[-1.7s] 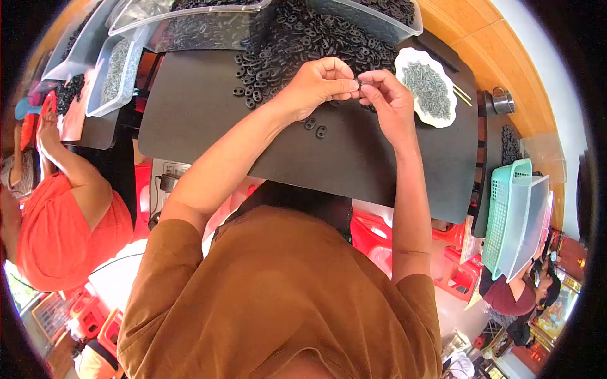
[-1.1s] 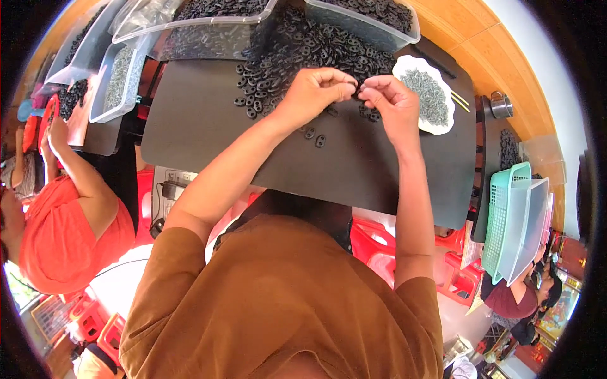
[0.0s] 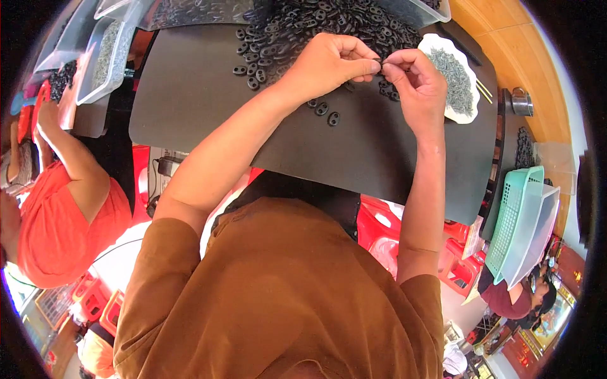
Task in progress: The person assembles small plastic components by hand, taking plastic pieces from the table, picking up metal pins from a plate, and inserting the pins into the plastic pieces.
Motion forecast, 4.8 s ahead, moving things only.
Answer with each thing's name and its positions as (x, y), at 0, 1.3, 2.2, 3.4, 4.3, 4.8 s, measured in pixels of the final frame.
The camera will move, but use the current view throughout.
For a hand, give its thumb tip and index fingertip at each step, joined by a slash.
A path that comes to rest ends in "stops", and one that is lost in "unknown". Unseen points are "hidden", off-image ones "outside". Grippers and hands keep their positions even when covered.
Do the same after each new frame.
small black plastic insert: (380, 65) (383, 68) (384, 66) (423, 102) (382, 77) (372, 83)
black oval plastic shell: hidden hidden hidden (405, 78) (380, 70) (372, 79)
left hand: (378, 68)/(375, 65) (379, 69)/(378, 67) (383, 69)/(380, 68) (402, 82)/(404, 76) (374, 69)/(380, 61) (364, 85)/(374, 76)
right hand: (388, 64)/(390, 61) (391, 69)/(390, 67) (391, 65)/(395, 68) (431, 100)/(431, 95) (383, 82)/(389, 72) (367, 89)/(378, 82)

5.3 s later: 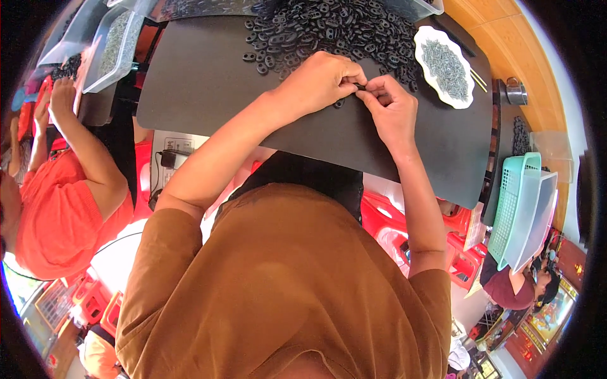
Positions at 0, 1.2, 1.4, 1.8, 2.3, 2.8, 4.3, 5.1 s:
left hand: (355, 88)/(360, 82) (332, 95)/(335, 86) (328, 98)/(330, 90) (352, 72)/(354, 69) (366, 71)/(365, 66) (370, 55)/(372, 52) (363, 48)/(365, 42) (362, 53)/(363, 41)
right hand: (362, 93)/(370, 90) outside outside (437, 76)/(437, 71) (449, 75)/(449, 73) (440, 65)/(439, 56) (448, 63)/(448, 59) (380, 49)/(377, 46)

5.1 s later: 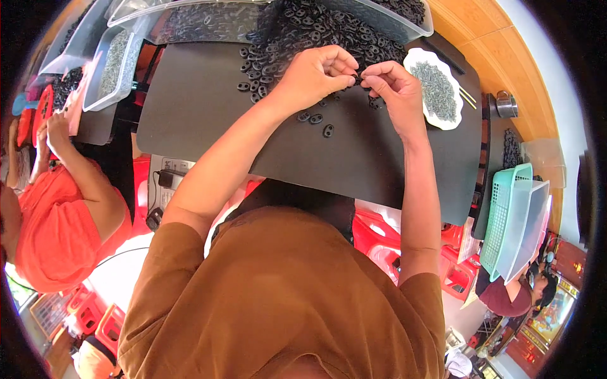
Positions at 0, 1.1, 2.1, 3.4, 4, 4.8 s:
small black plastic insert: (358, 80) (361, 81) (360, 82) (364, 91) (374, 102) (360, 94)
black oval plastic shell: (328, 131) (328, 131) (328, 131) (328, 131) (340, 113) (355, 91)
left hand: (352, 82)/(353, 69) (354, 85)/(352, 75) (353, 84)/(352, 79) (354, 93)/(356, 84) (333, 109)/(345, 104) (351, 94)/(353, 84)
right hand: (369, 77)/(366, 74) (368, 80)/(371, 77) (365, 82)/(366, 78) (360, 95)/(363, 91) (379, 104)/(378, 100) (363, 93)/(362, 89)

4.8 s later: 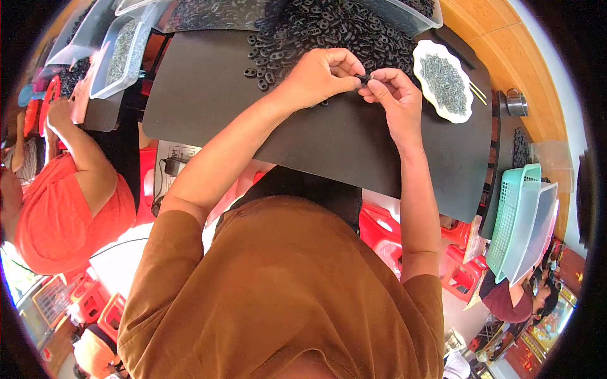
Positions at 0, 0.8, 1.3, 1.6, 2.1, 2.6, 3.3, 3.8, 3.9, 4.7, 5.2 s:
small black plastic insert: (368, 82) (365, 77) (366, 76) (365, 86) (367, 100) (365, 103) hidden hidden hidden hidden hidden
black oval plastic shell: (363, 79) (364, 68) (366, 72) (365, 84) (367, 99) (365, 102) hidden hidden hidden hidden hidden
left hand: (359, 82)/(361, 72) (358, 70)/(360, 60) (359, 73)/(361, 65) (359, 86)/(362, 80) (361, 101)/(363, 95) (360, 101)/(361, 97) (348, 67)/(352, 60) (352, 94)/(358, 88) (356, 92)/(364, 89) (351, 79)/(360, 75) (339, 73)/(344, 66)
right hand: (371, 81)/(370, 77) (366, 80)/(374, 71) (365, 79)/(374, 73) (364, 90)/(370, 84) (368, 102)/(374, 96) (367, 105)/(372, 99) (423, 3)/outside (437, 82)/(440, 73) (438, 85)/(439, 78) (439, 83)/(437, 75) (440, 87)/(443, 85)

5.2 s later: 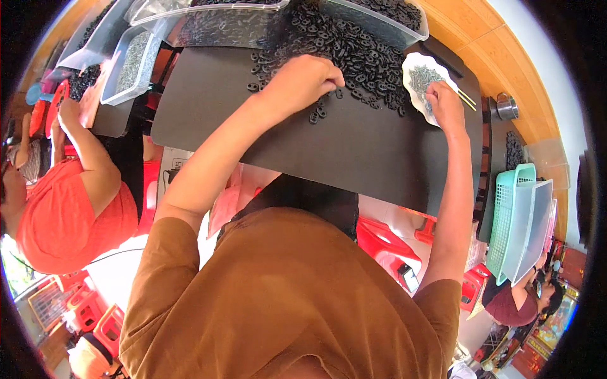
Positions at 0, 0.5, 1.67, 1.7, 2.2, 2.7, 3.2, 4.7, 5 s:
small black plastic insert: (339, 93) (349, 100) (361, 79) (362, 78) (360, 82) (361, 82) (361, 83) (366, 117) (367, 117)
left hand: (334, 87)/(339, 81) (344, 100)/(351, 98) (357, 81)/(360, 74) (358, 80)/(360, 73) (355, 84)/(359, 75) (357, 84)/(361, 77) (356, 86)/(360, 78) (358, 118)/(361, 113) (358, 120)/(364, 113)
right hand: (430, 97)/(432, 95) (430, 96)/(432, 94) (367, 85)/(366, 81) (368, 85)/(367, 81) (364, 89)/(368, 83) (363, 90)/(367, 85) (363, 90)/(367, 85) (362, 121)/(370, 118) (365, 121)/(372, 117)

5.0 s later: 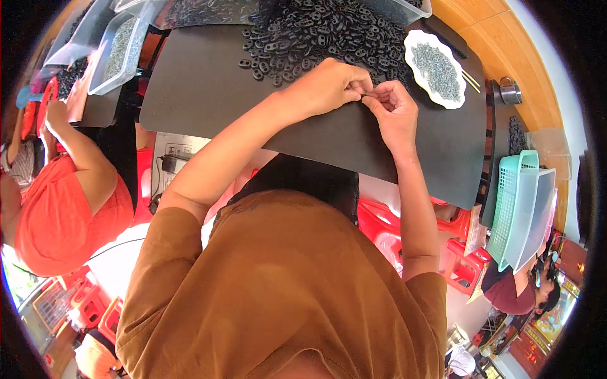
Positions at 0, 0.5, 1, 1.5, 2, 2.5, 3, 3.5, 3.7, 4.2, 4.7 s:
small black plastic insert: (368, 94) (369, 89) (375, 83) (375, 86) (371, 73) (367, 65) (359, 69) (357, 71) (358, 70) (360, 69) (359, 87)
black oval plastic shell: hidden hidden hidden (364, 72) (369, 67) (363, 60) (356, 62) (357, 61) (358, 63) (360, 65) (359, 86)
small metal pin: hidden (368, 92) (375, 83) (373, 77) (372, 70) (366, 68) (361, 65) (359, 67) hidden hidden hidden
left hand: (359, 96)/(365, 89) (364, 88)/(366, 80) (369, 85)/(372, 79) (356, 70)/(364, 64) (360, 74)/(367, 65) (354, 64)/(360, 57) (349, 62)/(354, 50) (349, 61)/(350, 48) (351, 65)/(353, 52) (353, 68)/(357, 57) (355, 88)/(362, 80)
right hand: (366, 98)/(373, 94) (371, 96)/(374, 92) (374, 87)/(377, 85) (377, 91)/(376, 84) (373, 75)/(371, 69) (369, 68)/(369, 62) (365, 73)/(365, 68) (360, 74)/(362, 69) (360, 75)/(364, 71) (358, 75)/(365, 73) (359, 93)/(365, 88)

